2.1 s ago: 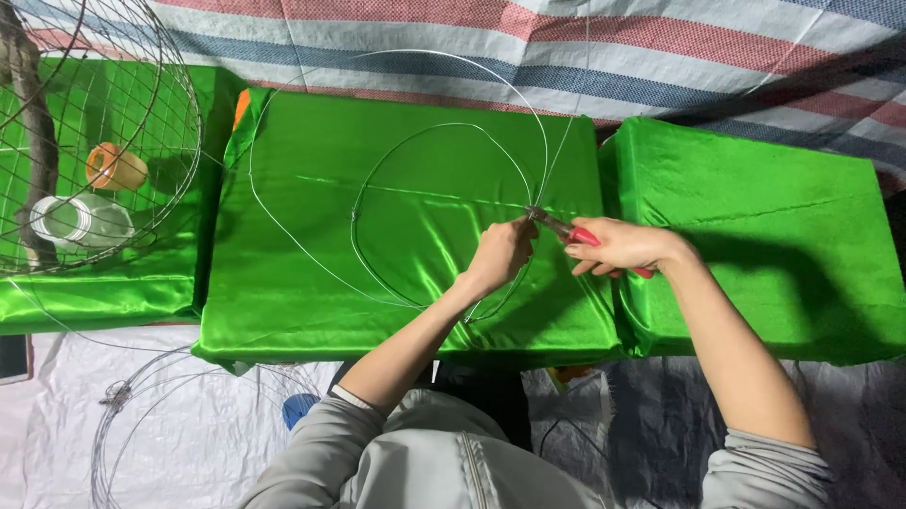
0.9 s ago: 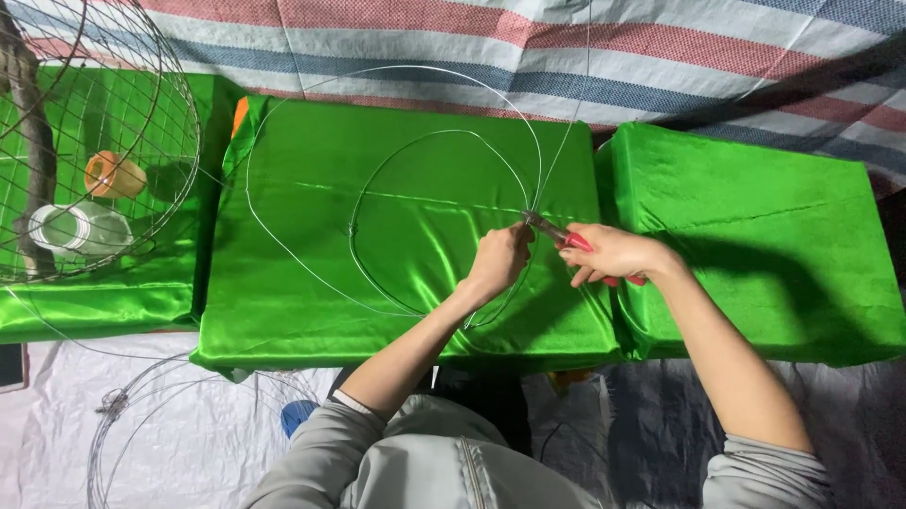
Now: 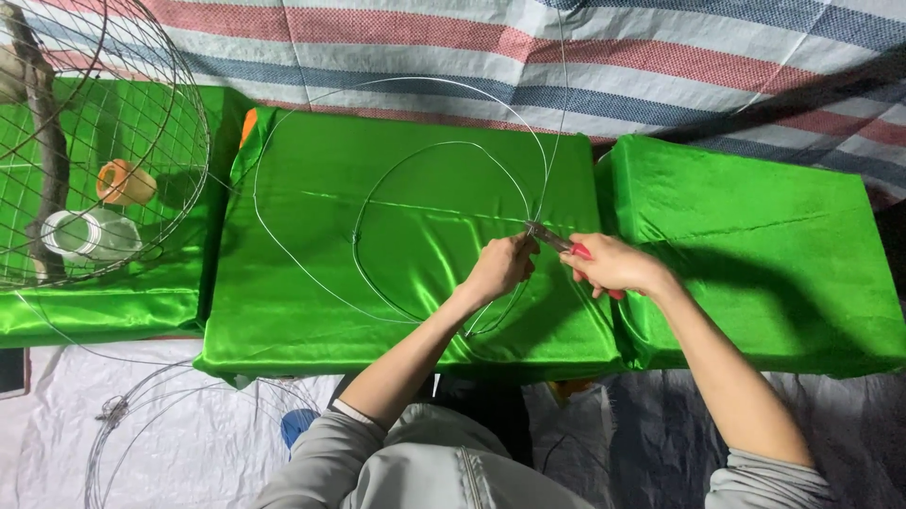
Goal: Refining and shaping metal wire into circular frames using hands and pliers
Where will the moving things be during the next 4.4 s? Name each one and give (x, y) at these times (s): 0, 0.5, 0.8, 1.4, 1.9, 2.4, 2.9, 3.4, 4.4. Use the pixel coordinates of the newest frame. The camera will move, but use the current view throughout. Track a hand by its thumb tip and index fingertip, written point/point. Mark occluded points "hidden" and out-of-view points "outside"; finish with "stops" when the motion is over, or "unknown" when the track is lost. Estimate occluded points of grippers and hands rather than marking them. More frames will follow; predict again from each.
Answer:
red-handled pliers: (575, 250) (572, 254) (570, 253) (653, 252) (583, 250) (589, 229) (588, 231) (590, 231) (580, 233)
left hand: (533, 246)/(537, 255) (530, 247)/(536, 255) (528, 245)/(535, 252) (523, 240)/(529, 236) (532, 246)/(537, 244) (533, 245)/(537, 249) (532, 247)/(541, 254) (527, 246)/(538, 260) (523, 252)/(529, 267)
right hand: (570, 260)/(571, 247) (564, 261)/(565, 254) (564, 265)/(565, 254) (647, 270)/(646, 252) (575, 260)/(567, 237) (589, 253)/(569, 234) (596, 254)/(565, 224) (595, 254)/(563, 228) (589, 258)/(544, 232)

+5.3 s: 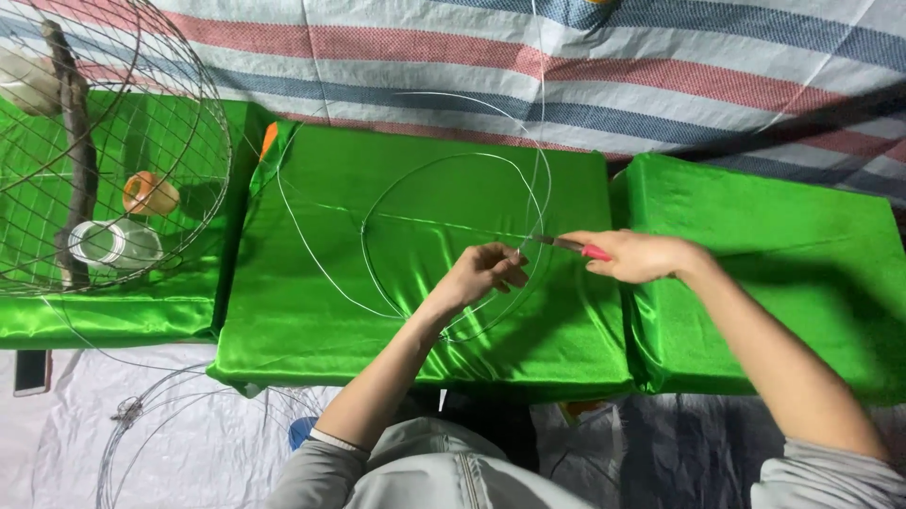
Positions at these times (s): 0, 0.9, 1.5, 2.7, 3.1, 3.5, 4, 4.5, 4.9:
red-handled pliers: (590, 252) (557, 285) (558, 284) (561, 282) (562, 280) (563, 280) (563, 281) (567, 282) (575, 288)
two-ring metal wire frame: (430, 226) (429, 222) (430, 222) (430, 227) (432, 226) (434, 226) (436, 223) (455, 230) (461, 229)
right hand: (591, 275)/(564, 243) (549, 299)/(541, 256) (546, 292)/(537, 269) (548, 292)/(543, 266) (550, 289)/(552, 259) (549, 289)/(553, 260) (553, 290)/(554, 265) (550, 290)/(558, 262) (562, 302)/(562, 272)

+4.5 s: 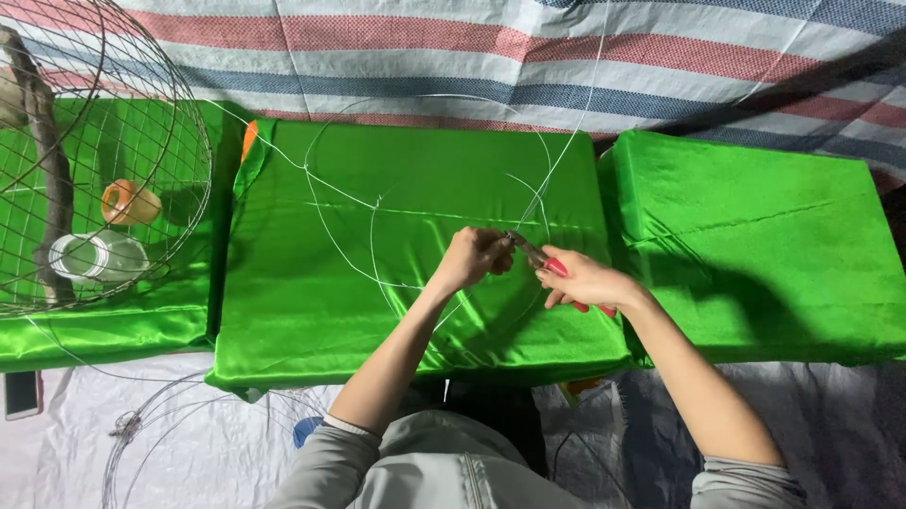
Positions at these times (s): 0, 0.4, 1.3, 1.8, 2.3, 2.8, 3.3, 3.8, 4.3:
red-handled pliers: (553, 266) (561, 270) (701, 288) stops
two-ring metal wire frame: (442, 219) (447, 218) (420, 223) (418, 223) (444, 222) (447, 173) (461, 169) (422, 201) (415, 196)
left hand: (507, 246)/(514, 252) (506, 243)/(511, 250) (476, 244)/(484, 230) (436, 253)/(438, 224) (307, 165)/(285, 180) (318, 102)/(311, 105) (303, 151)/(317, 112) (291, 217)/(310, 183) (277, 190)/(279, 150)
right hand: (541, 276)/(548, 246) (554, 286)/(553, 256) (637, 266)/(656, 238) (476, 247)/(467, 240) (504, 234)/(505, 220) (574, 172)/(553, 168) (610, 167)/(627, 141) (575, 170)/(567, 176) (569, 159)/(552, 169)

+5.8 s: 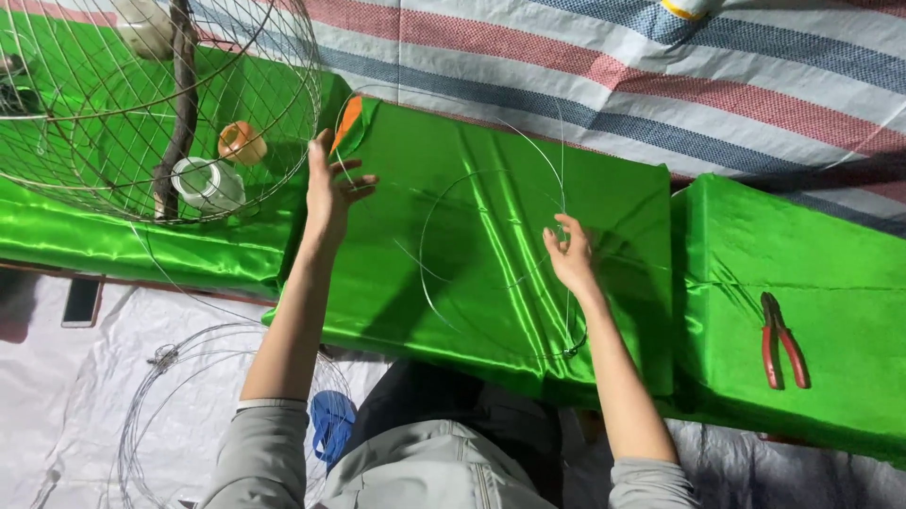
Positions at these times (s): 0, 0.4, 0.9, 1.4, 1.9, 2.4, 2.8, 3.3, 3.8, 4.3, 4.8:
two-ring metal wire frame: (474, 233) (474, 235) (471, 233) (471, 234) (467, 229) (470, 220) (459, 224) (475, 190) (474, 197) (490, 182) (495, 198)
left hand: (309, 143)/(325, 134) (273, 177)/(305, 172) (243, 149)/(244, 162) (246, 146)/(234, 148) (236, 137)/(227, 141) (313, 218)/(291, 199) (358, 223)/(347, 208) (324, 182)/(341, 181) (334, 161)/(349, 176) (321, 162)/(294, 147) (339, 187)/(331, 166)
right hand: (543, 232)/(555, 218) (536, 242)/(548, 226) (532, 255)/(540, 238) (532, 257)/(539, 240) (537, 250)/(542, 233) (548, 241)/(549, 229) (552, 231)/(564, 216) (628, 174)/(624, 170) (609, 174)/(592, 180) (598, 167)/(592, 167) (579, 196)/(593, 186)

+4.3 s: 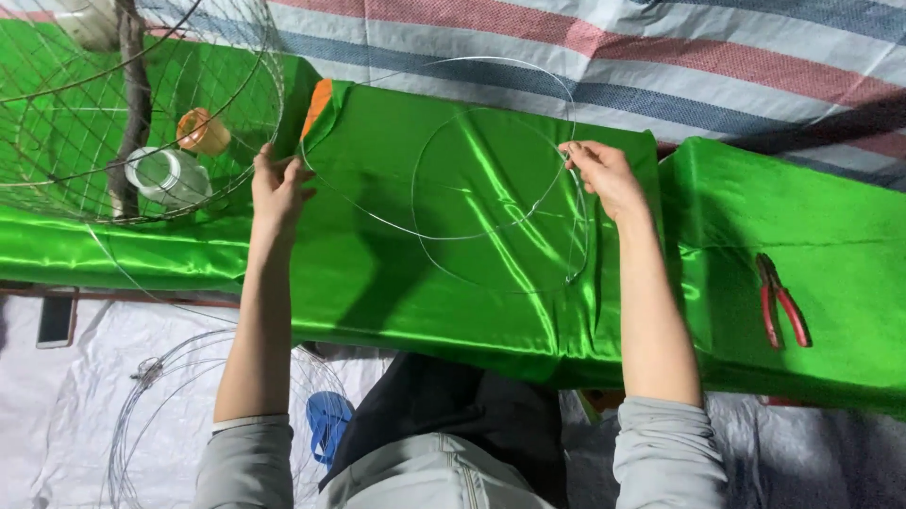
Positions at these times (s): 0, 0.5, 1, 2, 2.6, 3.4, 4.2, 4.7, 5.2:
two-ring metal wire frame: (467, 170) (478, 180) (492, 180) (489, 183) (489, 177) (483, 188) (470, 186) stops
green satin cloth cover: (478, 233) (478, 233) (478, 233) (477, 250) (475, 246) (476, 248) (458, 250) (461, 252) (470, 248)
left hand: (295, 161)/(266, 149) (315, 186)/(306, 166) (290, 224)/(306, 231) (333, 138)/(328, 125) (314, 111)/(310, 103) (325, 155)/(328, 137) (328, 160)/(297, 133) (314, 171)/(303, 142) (318, 218)/(302, 179)
right hand: (571, 146)/(565, 147) (556, 178)/(569, 168) (547, 198)/(558, 188) (548, 206)/(551, 198) (546, 212)/(546, 204) (537, 208)/(540, 199) (638, 200)/(641, 185) (628, 208)/(647, 194) (630, 201)/(648, 188)

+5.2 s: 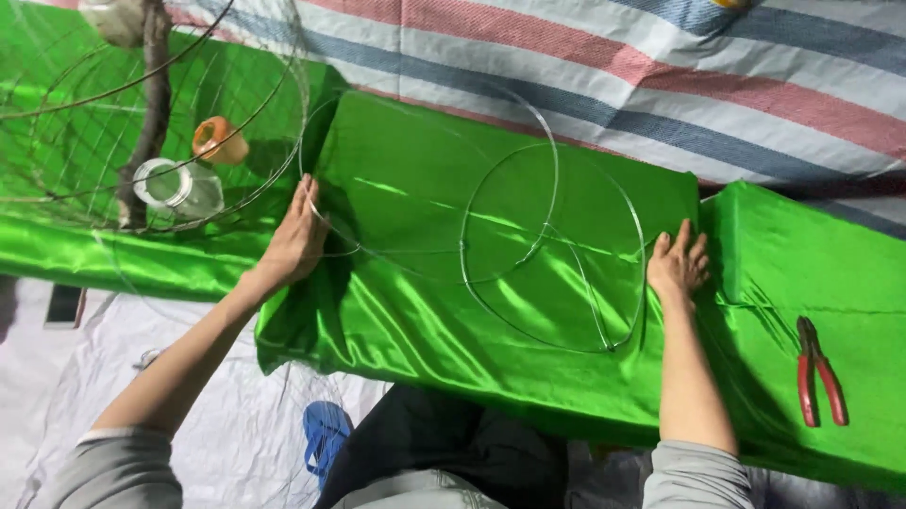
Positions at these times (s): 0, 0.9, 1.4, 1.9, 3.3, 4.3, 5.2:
green satin cloth cover: (488, 266) (487, 268) (495, 280) (488, 279) (501, 244) (495, 248) (495, 248)
left hand: (332, 221)/(319, 179) (318, 287)/(308, 281) (374, 131)/(358, 106) (376, 127)/(348, 92) (336, 182)/(338, 172) (165, 336)/(211, 313) unknown
right hand: (666, 231)/(688, 219) (666, 230)/(685, 218) (667, 224)/(688, 210) (663, 222)/(687, 210) (696, 222)/(716, 208) (432, 337)/(432, 312) (411, 323)/(411, 303)

